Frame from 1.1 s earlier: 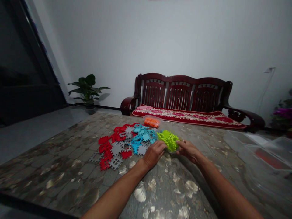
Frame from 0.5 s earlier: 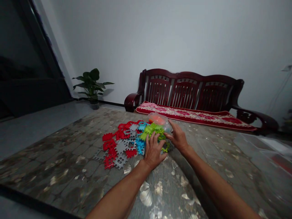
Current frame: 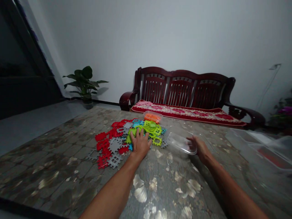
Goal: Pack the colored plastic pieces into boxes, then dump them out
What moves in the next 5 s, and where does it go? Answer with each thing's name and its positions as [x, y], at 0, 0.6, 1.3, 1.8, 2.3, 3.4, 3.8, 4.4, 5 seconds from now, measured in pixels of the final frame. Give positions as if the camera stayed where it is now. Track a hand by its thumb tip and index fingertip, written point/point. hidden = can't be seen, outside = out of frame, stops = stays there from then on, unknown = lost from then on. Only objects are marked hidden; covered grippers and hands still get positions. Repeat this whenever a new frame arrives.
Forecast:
clear plastic box: [181, 144] [181, 149] [181, 149] [181, 150] [180, 150] [179, 149] [180, 148] [189, 149] outside
clear plastic lid: hidden hidden [204, 135] [190, 141] [185, 141] [181, 143] [182, 142] [193, 143] outside
left hand: [150, 140]/[149, 135] [167, 148]/[170, 145] [168, 150]/[172, 142] [169, 150]/[168, 133] [173, 154]/[171, 135] [174, 152]/[175, 145] [173, 152]/[176, 144] [169, 147]/[173, 140] [169, 150]/[174, 149]
right hand: [192, 134]/[186, 139] [198, 149]/[199, 146] [214, 137]/[208, 136] [199, 147]/[196, 147] [191, 143]/[190, 137] [181, 147]/[183, 138] [178, 159]/[179, 137] [194, 155]/[189, 154] outside

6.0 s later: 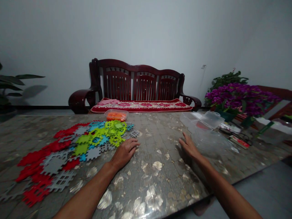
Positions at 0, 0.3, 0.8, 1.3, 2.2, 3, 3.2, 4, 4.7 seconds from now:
clear plastic box: [116, 117] [116, 117] [116, 117] [116, 117] [136, 119] [139, 138] [140, 138] [140, 137] [138, 137]
clear plastic lid: [116, 113] [116, 113] [116, 113] [116, 112] [136, 115] [139, 132] [140, 132] [140, 132] [138, 130]
orange plastic pieces: [116, 116] [116, 116] [116, 116] [114, 117] [134, 119] [139, 136] [139, 136] [139, 135] [137, 134]
left hand: [135, 146]/[140, 146] [135, 147]/[140, 146] [128, 144]/[134, 143] [125, 142]/[130, 141] [126, 142]/[132, 142] [140, 150]/[143, 136] [141, 151]/[144, 138] [141, 146]/[143, 139] [140, 142]/[140, 140]
right hand: [178, 143]/[177, 137] [188, 144]/[188, 139] [159, 136]/[157, 135] [130, 120]/[125, 117] [144, 120]/[143, 119] [143, 147]/[142, 146] [143, 148]/[140, 145] [142, 145]/[141, 145] [143, 143]/[141, 138]

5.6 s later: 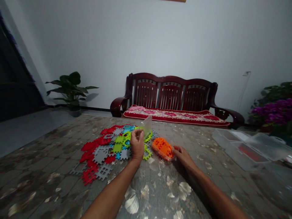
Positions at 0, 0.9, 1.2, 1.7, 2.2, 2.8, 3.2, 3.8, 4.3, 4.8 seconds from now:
clear plastic box: [163, 150] [161, 141] [159, 136] [185, 145] [184, 148] [184, 145] [184, 145] [184, 147] [185, 145] [181, 144]
clear plastic lid: [145, 127] [146, 130] [146, 131] [150, 135] [175, 136] [184, 138] [184, 138] [184, 141] [185, 139] [182, 138]
orange plastic pieces: [163, 148] [156, 142] [151, 148] [162, 153] stops
left hand: [142, 132]/[141, 132] [142, 139]/[142, 138] [141, 139]/[142, 138] [145, 141]/[146, 141] [169, 140]/[175, 140] [189, 151]/[191, 146] [176, 139]/[174, 133] [181, 145]/[173, 137] [179, 147]/[172, 135] [178, 171]/[176, 159]
right hand: [172, 150]/[172, 149] [168, 134]/[169, 133] [160, 139]/[159, 140] [195, 135]/[196, 136] [199, 140]/[196, 139] [194, 142]/[194, 137] [193, 143]/[192, 136] [194, 142]/[192, 139] [199, 139]/[197, 137] [182, 149]/[178, 147]

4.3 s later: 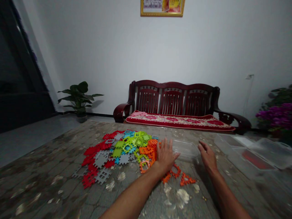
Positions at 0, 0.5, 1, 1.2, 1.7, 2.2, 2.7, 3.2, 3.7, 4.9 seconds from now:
clear plastic box: [185, 151] [181, 150] [236, 149] [282, 166] outside outside stops
clear plastic lid: [185, 145] [181, 144] [238, 141] [285, 158] outside outside stops
orange plastic pieces: [154, 156] [159, 159] [157, 156] [157, 156] [157, 156] [157, 156] [158, 156] [160, 161] [160, 161] [166, 163]
left hand: [178, 154]/[172, 141] [177, 179]/[175, 166] [172, 174]/[173, 167] [171, 174]/[173, 167] [171, 174]/[172, 166] [171, 174]/[173, 167] [175, 175]/[173, 165] [143, 149]/[143, 140] [145, 150]/[145, 144] [162, 156]/[159, 147]
right hand: [199, 145]/[197, 143] [182, 156]/[178, 153] [241, 153]/[235, 148] outside/[289, 167] outside [260, 198]/[255, 188] [190, 164]/[189, 159] [178, 162]/[178, 157] [180, 160]/[179, 156] [187, 155]/[186, 156]

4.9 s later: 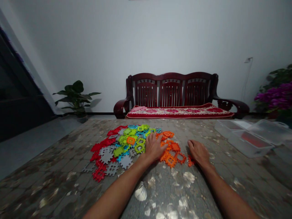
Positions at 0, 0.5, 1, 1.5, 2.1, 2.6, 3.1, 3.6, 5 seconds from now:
lime green plastic pieces: [134, 138] [134, 138] [134, 139] [120, 138] [120, 138] [120, 138] [130, 139] stops
orange plastic pieces: [170, 150] [168, 149] [165, 149] [165, 149] [166, 150] [168, 149] [167, 148] [165, 145] [158, 140]
left hand: [166, 145]/[162, 136] [160, 140]/[161, 137] [141, 134]/[141, 133] [128, 127]/[130, 128] [158, 151]/[158, 140] [151, 141]/[153, 140] [142, 132]/[143, 131] [167, 158]/[166, 154] [164, 154]/[165, 150]
right hand: [190, 141]/[189, 142] [190, 143]/[187, 143] [190, 143]/[188, 143] [191, 144]/[189, 143] [191, 144]/[189, 144] [191, 144]/[189, 144] [192, 144]/[189, 144] [192, 145]/[189, 144] [167, 143]/[165, 141]

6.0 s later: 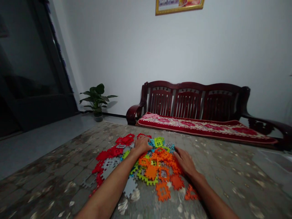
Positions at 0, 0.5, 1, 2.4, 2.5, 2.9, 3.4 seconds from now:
lime green plastic pieces: [145, 160] [139, 159] [140, 162] [147, 169] [147, 169] [144, 165] [142, 163]
orange plastic pieces: [165, 169] [167, 176] [174, 184] [174, 186] [174, 186] [174, 188] [177, 191]
left hand: [150, 147]/[150, 143] [162, 150]/[162, 149] [178, 145]/[178, 145] [167, 146]/[166, 142] [165, 148]/[167, 146] [168, 186]/[165, 152] [170, 171]/[167, 154]
right hand: [175, 152]/[174, 148] [179, 153]/[176, 146] [188, 151]/[183, 146] [184, 152]/[180, 148] [184, 152]/[180, 148] [180, 151]/[178, 148] [173, 153]/[170, 153]

